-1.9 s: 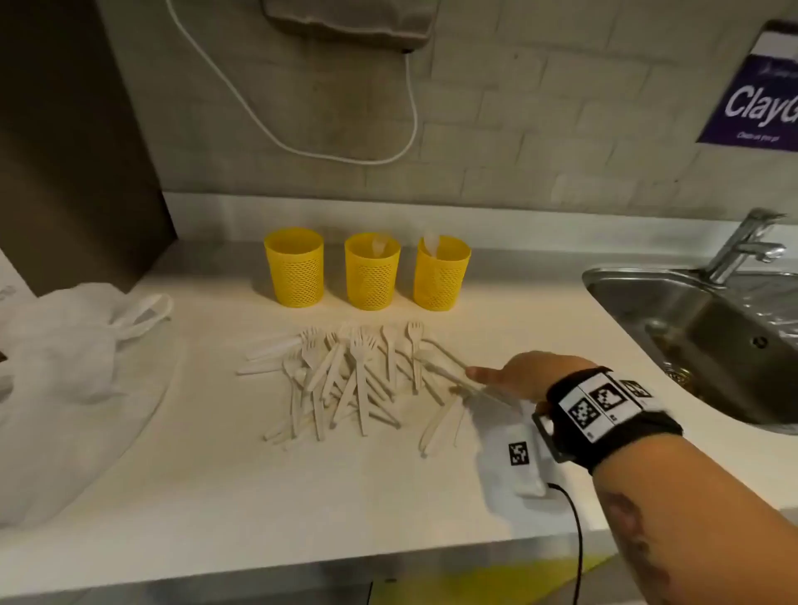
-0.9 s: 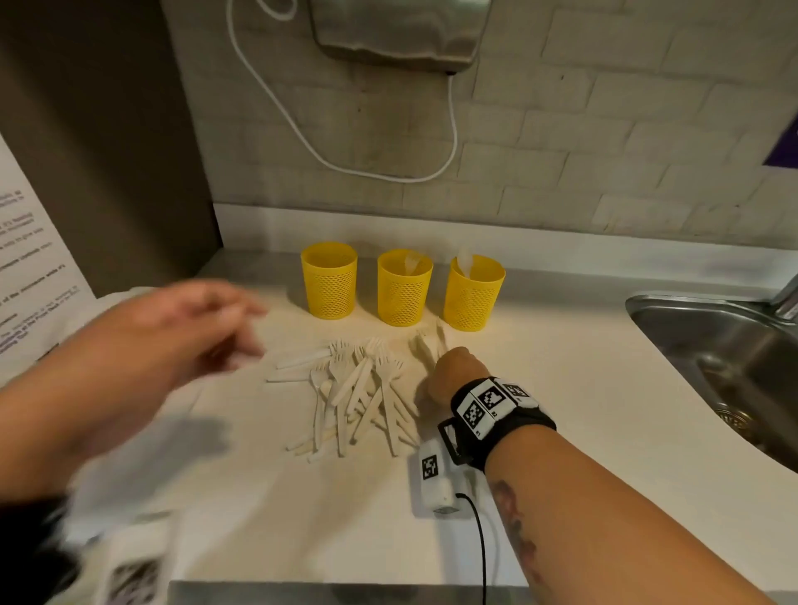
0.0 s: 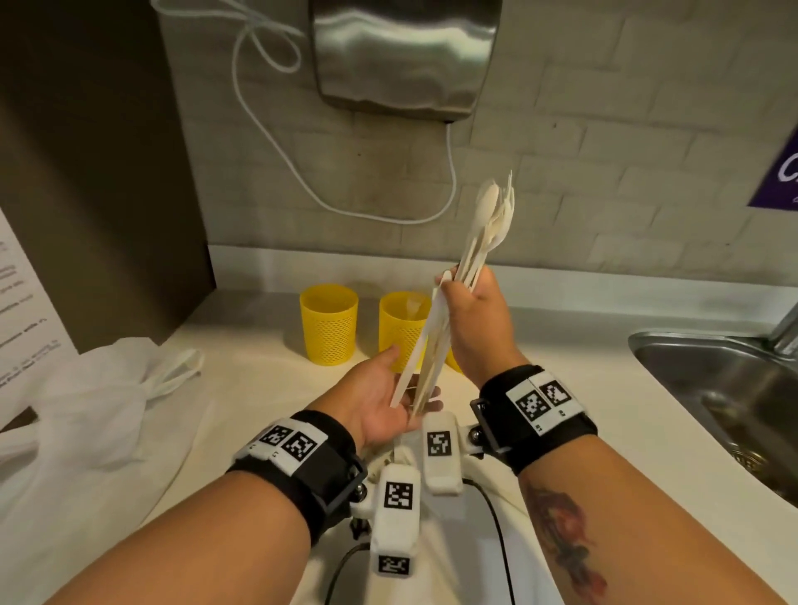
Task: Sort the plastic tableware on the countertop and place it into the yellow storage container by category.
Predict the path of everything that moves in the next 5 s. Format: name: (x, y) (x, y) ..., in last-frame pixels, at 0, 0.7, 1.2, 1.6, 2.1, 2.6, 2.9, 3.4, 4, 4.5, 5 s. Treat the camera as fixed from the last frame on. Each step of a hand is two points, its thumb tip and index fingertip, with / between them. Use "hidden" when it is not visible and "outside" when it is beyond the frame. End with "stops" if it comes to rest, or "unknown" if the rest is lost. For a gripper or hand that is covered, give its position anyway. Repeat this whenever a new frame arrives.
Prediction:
bunch of white plastic cutlery: (469, 264) (464, 281) (406, 305) (450, 295) (414, 319) (355, 302) (363, 309) (364, 315) (375, 305) (393, 317) (384, 338)
few white plastic forks: hidden hidden hidden hidden hidden hidden (391, 309) (436, 297) (415, 299) (468, 278) (546, 236)
left hand: (403, 345)/(437, 380) (405, 357)/(423, 391) (398, 345)/(422, 371) (369, 345)/(410, 395) (426, 352)/(417, 337) (390, 317)/(382, 311) (395, 342)/(397, 338) (386, 353)/(386, 352) (404, 348)/(394, 308) (402, 359)/(400, 357) (389, 367)/(387, 371)
right hand: (447, 276)/(445, 277) (440, 278)/(444, 278) (382, 328)/(381, 326) (414, 310)/(416, 306) (375, 361)/(362, 350) (380, 391)/(355, 366) (394, 346)/(393, 334) (420, 298)/(411, 303) (389, 306)/(386, 305) (452, 259)/(439, 266) (553, 224)/(547, 215)

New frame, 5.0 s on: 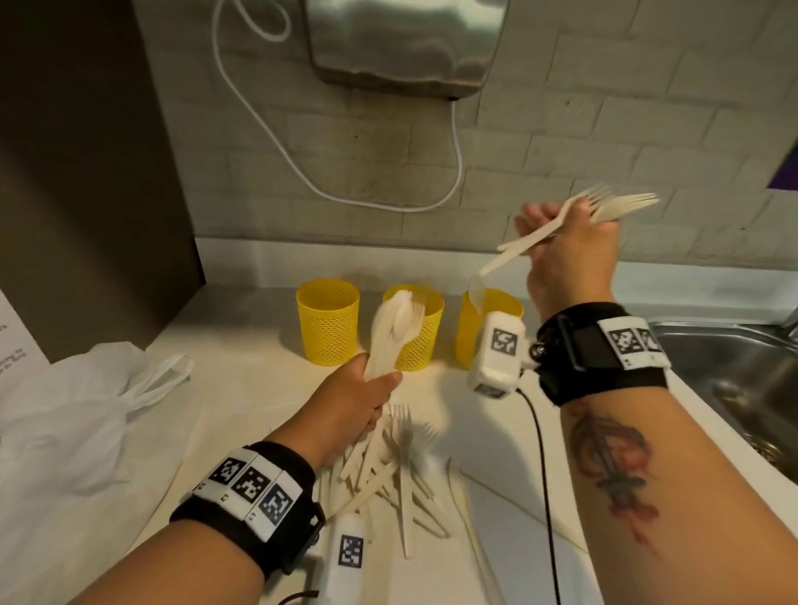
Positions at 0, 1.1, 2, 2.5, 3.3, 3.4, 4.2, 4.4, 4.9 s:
bunch of white plastic cutlery: (390, 337) (365, 313) (359, 306) (369, 307) (366, 302) (367, 303) (363, 302) (371, 306) (361, 308)
few white plastic forks: (567, 222) hidden hidden hidden hidden hidden hidden hidden (397, 293)
few white plastic spoons: hidden hidden hidden (409, 282) (411, 262) (397, 269) (378, 286) (391, 272) (544, 217)
left hand: (396, 368)/(394, 373) (380, 333)/(385, 331) (352, 315)/(379, 330) (378, 328)/(391, 314) (391, 329)/(394, 318) (401, 325)/(402, 303) (373, 332)/(399, 320) (390, 340)/(405, 326) (375, 338)/(384, 331)
right hand: (576, 208)/(569, 199) (405, 280)/(402, 280) (406, 287)/(414, 273) (399, 297)/(387, 318) (398, 281)/(401, 301) (382, 295)/(392, 311) (374, 326)/(382, 330) (383, 299)/(380, 304) (520, 230)/(525, 212)

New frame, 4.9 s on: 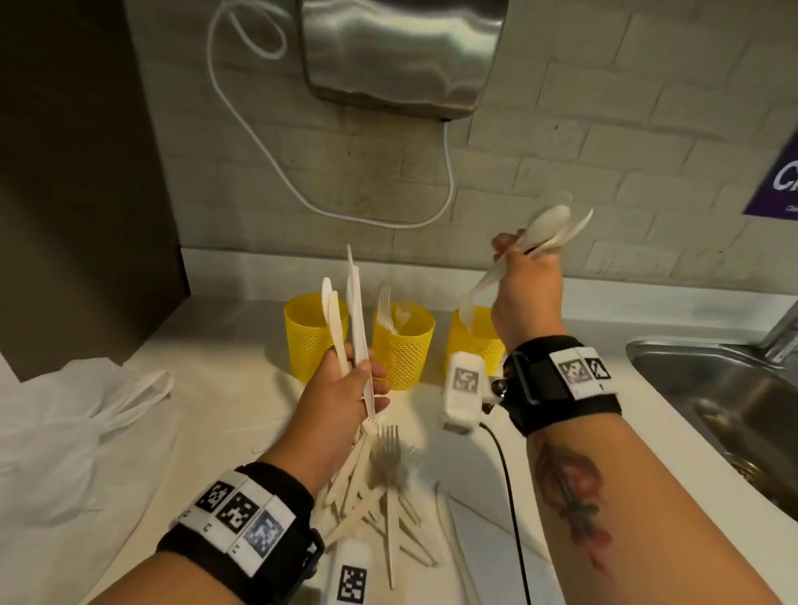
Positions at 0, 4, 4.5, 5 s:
bunch of white plastic cutlery: (350, 327) (337, 302) stops
large bunch of white plastic cutlery: (374, 493) (374, 493) (376, 442) (387, 438)
few white plastic spoons: (534, 240) (467, 317) stops
right hand: (510, 251)/(515, 234) (393, 441)/(433, 467) (371, 496)/(417, 433) (408, 472)/(424, 435)

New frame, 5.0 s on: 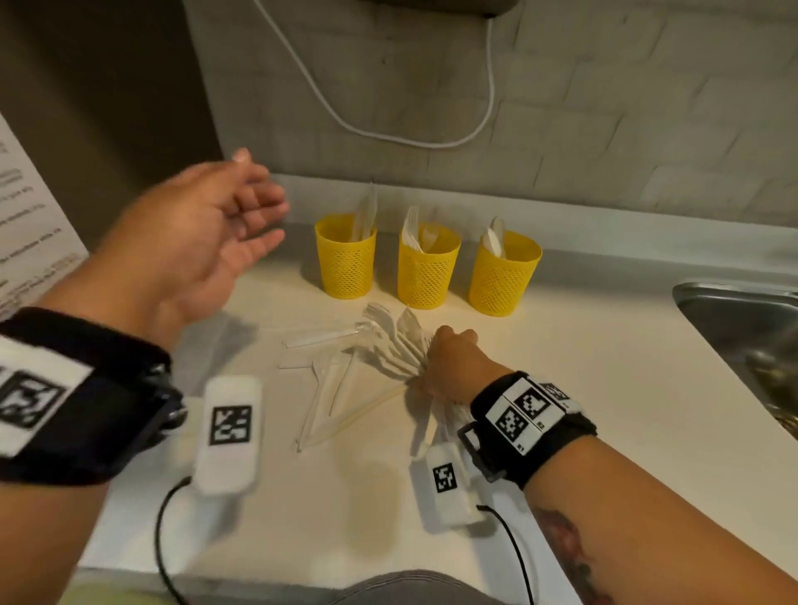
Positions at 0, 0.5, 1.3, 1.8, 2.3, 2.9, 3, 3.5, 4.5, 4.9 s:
large bunch of white plastic cutlery: (405, 347) (442, 306) (455, 223) (466, 222) (465, 204) (442, 233) (440, 240) (433, 236) (412, 251) (406, 251)
left hand: (263, 145)/(280, 173) (381, 265)/(396, 296) (467, 328)/(466, 316) (453, 329)/(447, 305) (379, 255)/(434, 285) (390, 252)/(446, 286) (408, 249)/(450, 276) (452, 275)/(442, 278) (431, 284)/(443, 279) (430, 275)/(438, 261)
right hand: (422, 378)/(441, 349) (461, 351)/(453, 334) (431, 269)/(436, 241) (425, 273)/(433, 242) (416, 242)/(421, 227) (407, 279)/(409, 253) (406, 284)/(409, 252) (412, 262)/(398, 263) (404, 310)/(389, 295) (432, 256)/(413, 263)

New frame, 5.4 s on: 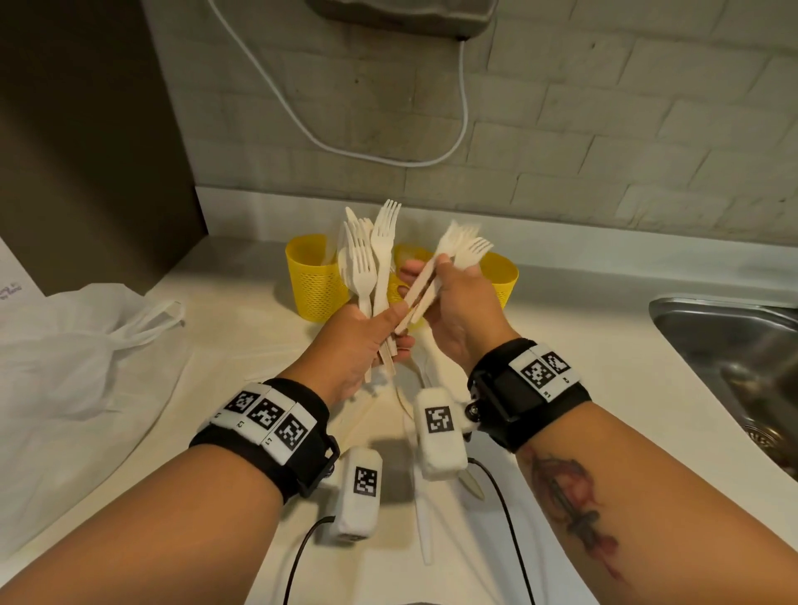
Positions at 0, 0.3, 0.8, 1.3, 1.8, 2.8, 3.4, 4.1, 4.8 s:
large bunch of white plastic cutlery: (370, 274) (383, 272) (364, 264) (307, 272) (300, 273) (322, 271) (320, 273) (308, 263) (354, 269)
bunch of white plastic forks: (445, 264) (448, 253) (427, 254) (484, 137) (406, 233) (392, 246) stops
left hand: (402, 301)/(408, 303) (411, 309)/(404, 313) (386, 283)/(397, 306) (333, 285)/(341, 302) (328, 287)/(336, 306) (346, 286)/(353, 302) (344, 287)/(350, 302) (333, 277)/(342, 298) (386, 292)/(394, 301)
right hand: (442, 257)/(416, 266) (409, 250)/(418, 255) (407, 253)/(398, 256) (461, 152)/(471, 136) (392, 247)/(424, 218) (412, 255)/(411, 269) (414, 228)/(430, 243) (404, 194)/(393, 201) (375, 262)/(376, 274)

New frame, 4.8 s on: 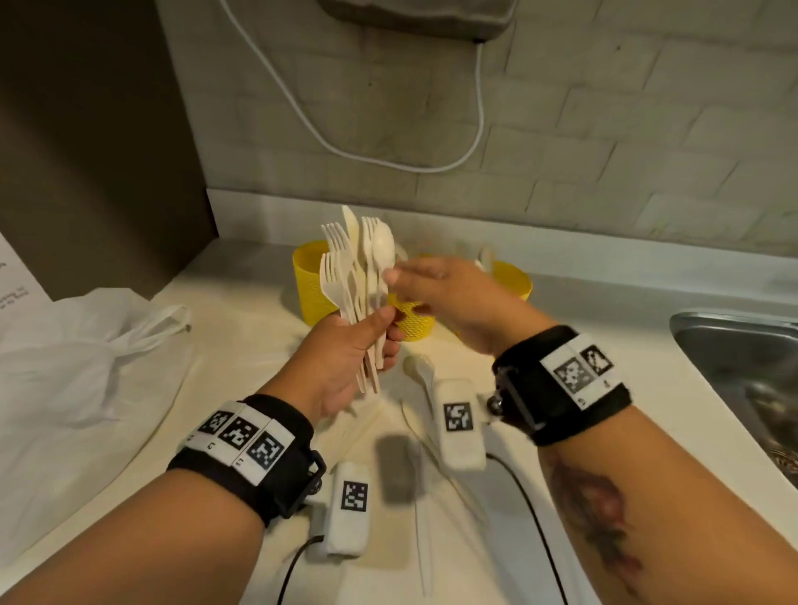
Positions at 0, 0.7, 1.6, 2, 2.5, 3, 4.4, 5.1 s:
large bunch of white plastic cutlery: (359, 281) (367, 288) (392, 291) (407, 294) (427, 297) (410, 290) (378, 273) (416, 283)
pair of white plastic spoons: (383, 256) (470, 252) (441, 260) (494, 243) (478, 235) (512, 230) (508, 263) (508, 263)
white plastic fork: hidden hidden hidden hidden hidden (435, 306) (447, 262) (439, 283)
left hand: (392, 305)/(400, 314) (396, 311)/(404, 325) (407, 317)/(414, 347) (422, 317)/(426, 346) (436, 314)/(455, 347) (415, 301)/(444, 321) (378, 289)/(393, 307) (417, 316)/(422, 321)
right hand: (380, 275)/(381, 287) (452, 262)/(437, 260) (403, 303)/(400, 309) (475, 237)/(454, 229) (450, 253)/(438, 236) (486, 230)/(479, 218) (432, 248)/(433, 247) (406, 293)/(411, 290)

